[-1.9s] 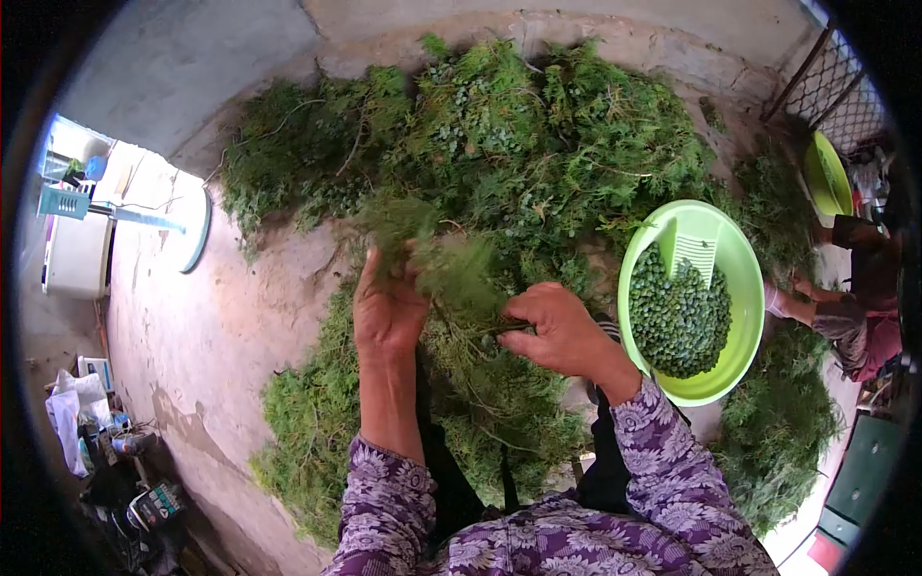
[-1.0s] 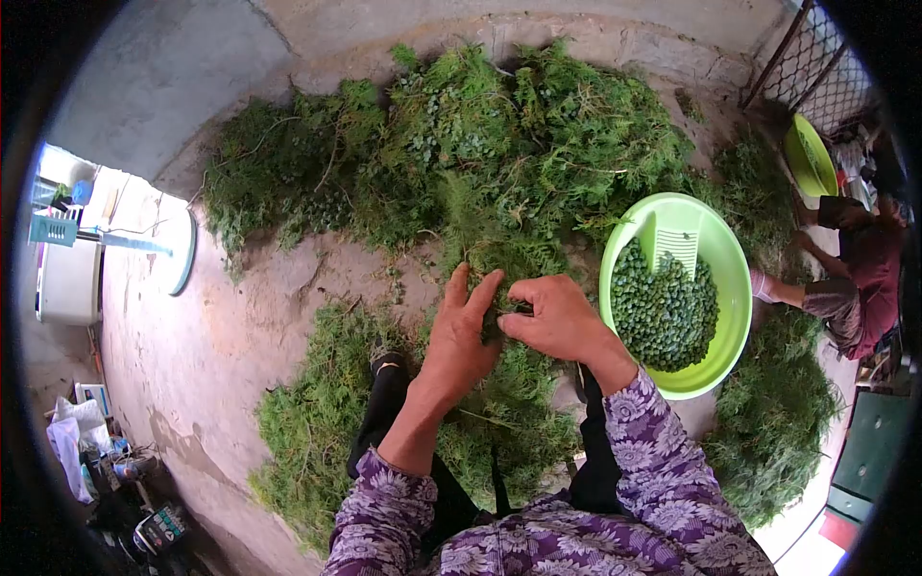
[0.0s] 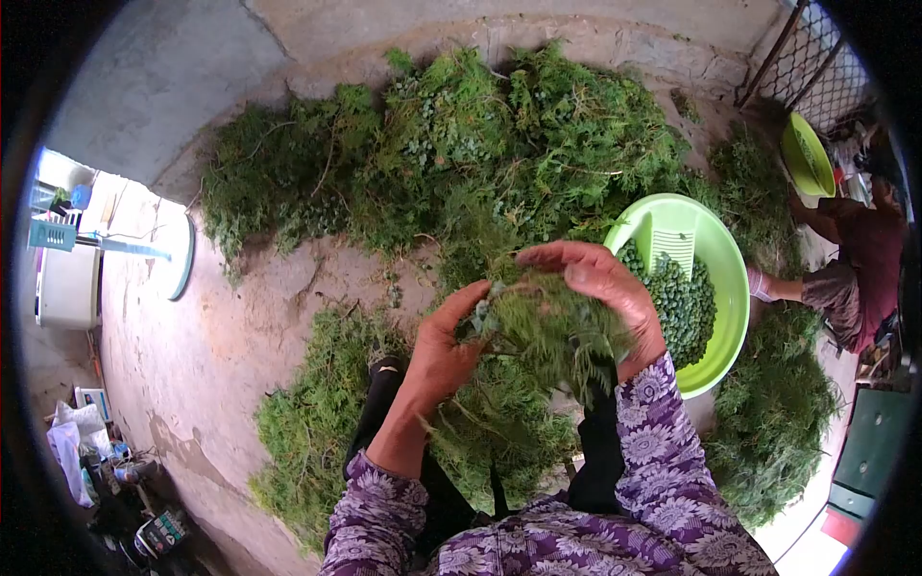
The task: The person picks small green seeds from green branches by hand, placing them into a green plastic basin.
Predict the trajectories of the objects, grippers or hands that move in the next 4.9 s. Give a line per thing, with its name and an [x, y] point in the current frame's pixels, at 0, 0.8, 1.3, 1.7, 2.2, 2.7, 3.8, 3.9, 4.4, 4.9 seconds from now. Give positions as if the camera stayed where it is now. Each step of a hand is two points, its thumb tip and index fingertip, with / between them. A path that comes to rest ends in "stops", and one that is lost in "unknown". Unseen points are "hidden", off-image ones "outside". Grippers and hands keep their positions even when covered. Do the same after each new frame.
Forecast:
leafy green cypress branch: [526, 328] [499, 311] [486, 319] [464, 394] [516, 492] [521, 496] [562, 569] [556, 571] [541, 562] [553, 570]
handful of small green seeds: hidden [504, 299] [481, 314] [486, 419] [559, 519] outside hidden hidden hidden hidden
left hand: [485, 333]/[489, 286] [479, 320]/[474, 297] [471, 338]/[462, 311] [483, 430]/[465, 406] [532, 508]/[525, 495] [523, 522]/[487, 488] [565, 572]/[556, 552] [553, 565]/[548, 549] [535, 551]/[522, 535] [539, 566]/[526, 559]
right hand: [564, 274]/[529, 262] [485, 319]/[496, 290] [468, 332]/[486, 296] [474, 434]/[486, 405] [544, 533]/[553, 504] outside outside/[582, 562] outside outside outside

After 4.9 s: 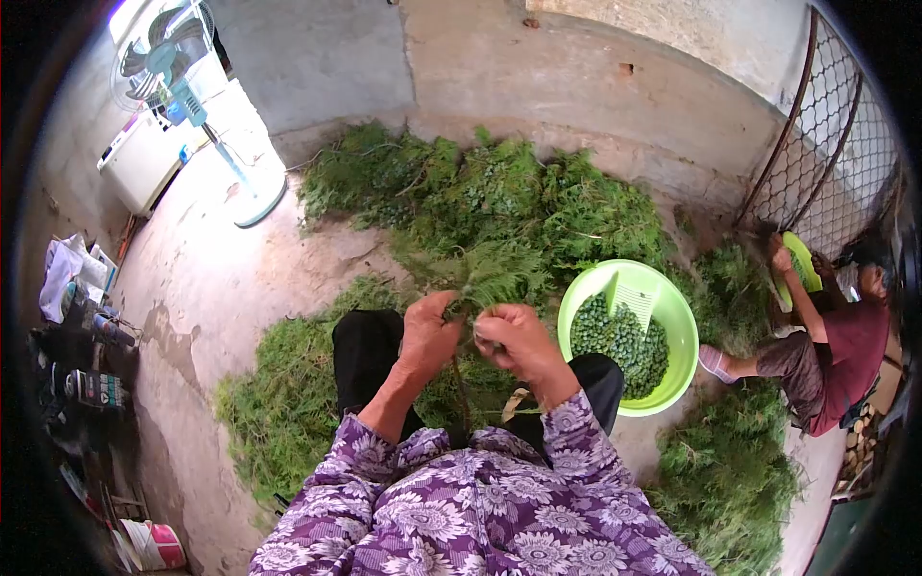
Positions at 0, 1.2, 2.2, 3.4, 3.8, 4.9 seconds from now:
leafy green cypress branch: [473, 292] [464, 298] [467, 302] [490, 324] [497, 321] [512, 322]
left hand: [464, 313]/[459, 298] [447, 301]/[447, 291] [446, 292]/[453, 301] [467, 306]/[469, 319] [472, 311]/[463, 329] [498, 349]/[498, 337]
right hand: [481, 326]/[476, 327] [505, 289]/[502, 298] [466, 346]/[473, 321] [549, 294]/[544, 294] [524, 308]/[526, 301] [532, 347]/[531, 338]

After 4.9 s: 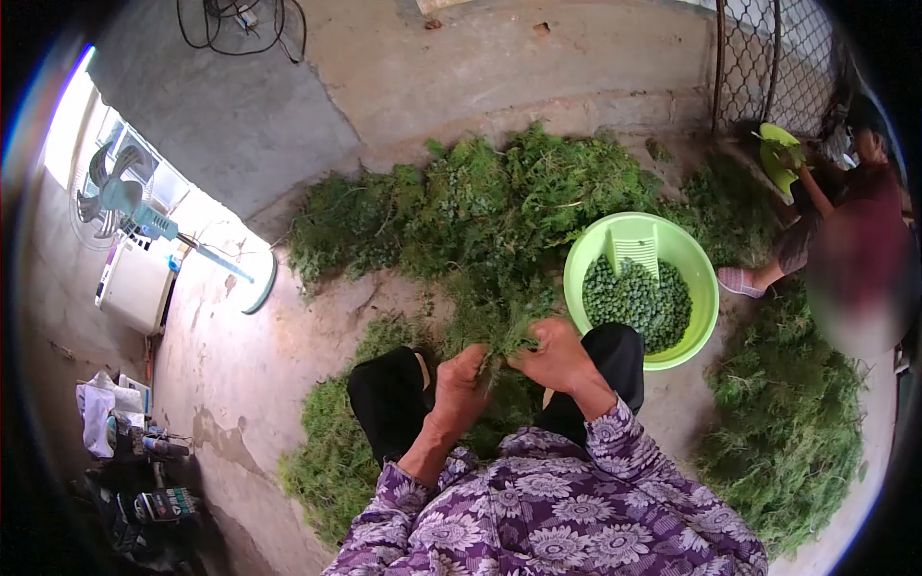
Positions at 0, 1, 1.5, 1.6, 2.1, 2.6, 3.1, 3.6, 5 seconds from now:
leafy green cypress branch: [493, 331] [461, 334] [481, 349] [479, 349] [472, 347] [472, 350] [470, 343] [471, 346] [467, 351]
handful of small green seeds: hidden [507, 335] hidden hidden hidden hidden hidden hidden [529, 342]
left hand: [490, 360]/[486, 349] [444, 335]/[442, 341] [489, 361]/[466, 320] [484, 359]/[465, 322] [468, 354]/[460, 338] [443, 340]/[444, 354] [449, 344]/[462, 355] [454, 346]/[469, 356] [426, 342]/[446, 350]
right hand: [517, 350]/[514, 341] [519, 303]/[492, 318] [493, 323]/[483, 351] [493, 328]/[484, 351] [498, 343]/[490, 337] [526, 306]/[518, 309] [492, 320]/[484, 306] [495, 331]/[490, 323] [516, 323]/[509, 320]

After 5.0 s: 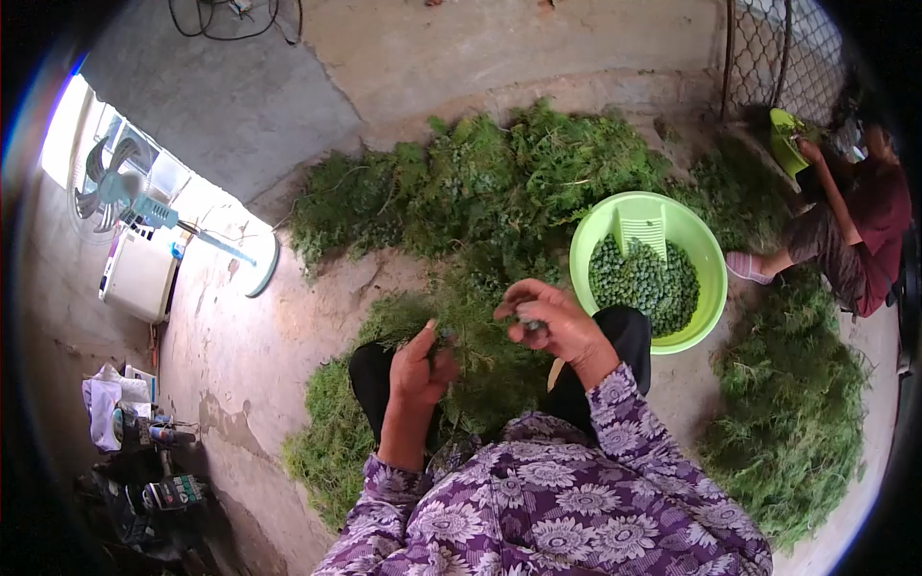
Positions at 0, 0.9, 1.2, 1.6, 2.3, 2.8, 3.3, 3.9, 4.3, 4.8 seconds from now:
leafy green cypress branch: [468, 334] [464, 333] [453, 335] [447, 334] [470, 350] [467, 368] [470, 343] [466, 324] [477, 303] [443, 304]
left hand: [425, 325]/[446, 333] [453, 336]/[454, 345] [391, 328]/[410, 336] [377, 333]/[404, 341] [391, 371]/[421, 359] [429, 390]/[454, 360] [357, 367]/[378, 369] [342, 325]/[363, 319] [393, 336]/[411, 275] [427, 331]/[429, 316]
right hand: [519, 305]/[512, 302] [508, 313]/[512, 297] [620, 244]/[625, 234] [629, 276]/[632, 275] [556, 275]/[552, 252] [457, 321]/[439, 293] [621, 230]/[625, 219] [483, 321]/[480, 293] [494, 292]/[489, 276] [480, 281]/[476, 264]

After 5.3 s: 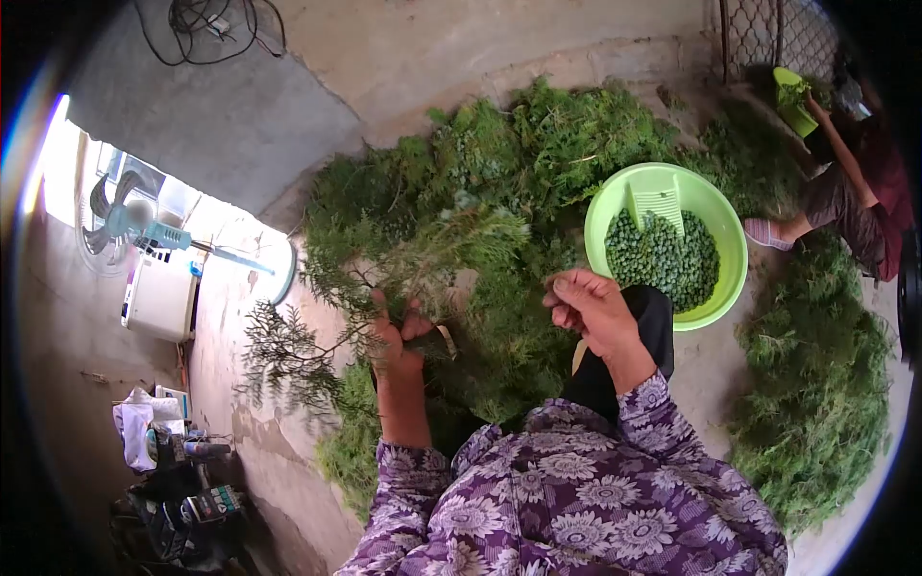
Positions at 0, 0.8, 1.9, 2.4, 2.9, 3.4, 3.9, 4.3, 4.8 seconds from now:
leafy green cypress branch: [411, 300] [423, 303] [434, 293] [436, 297] [454, 303] [433, 305] [441, 293] [437, 301] [436, 307]
left hand: [374, 312]/[374, 288] [367, 297]/[398, 302] [406, 326]/[411, 295] [418, 308]/[442, 302] [452, 324]/[466, 314] [428, 315]/[433, 306] [443, 339]/[449, 327] [443, 313]/[447, 306] [446, 343]/[441, 333]
right hand: [562, 282]/[550, 285] [517, 315]/[510, 319] [498, 328]/[518, 333] [485, 335]/[495, 324] [489, 358]/[486, 348] [497, 302]/[492, 287] [489, 271]/[483, 263] [487, 305]/[489, 283] [482, 328]/[487, 318]

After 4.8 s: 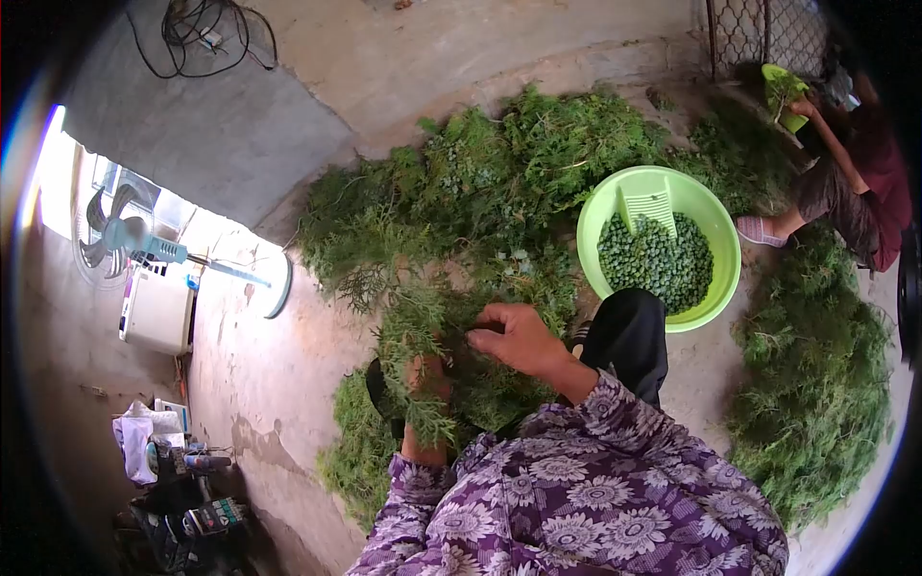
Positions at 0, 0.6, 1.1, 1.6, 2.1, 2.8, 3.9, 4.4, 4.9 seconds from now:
handful of small green seeds: hidden hidden hidden hidden hidden hidden [481, 313] [490, 307] [646, 208]
left hand: [441, 352]/[436, 342] [442, 342]/[425, 319] [415, 332]/[417, 323] [410, 346]/[417, 324] [402, 370]/[408, 349] [398, 329]/[399, 323] [407, 339]/[421, 335] [411, 337]/[431, 332] [415, 341]/[413, 336]
right hand: [475, 336]/[480, 326] [509, 324]/[498, 330] [495, 300]/[497, 287] [484, 336]/[490, 318] [472, 365]/[486, 375] [509, 333]/[504, 340] [472, 333]/[473, 314] [486, 313]/[485, 284] [642, 210]/[651, 200]

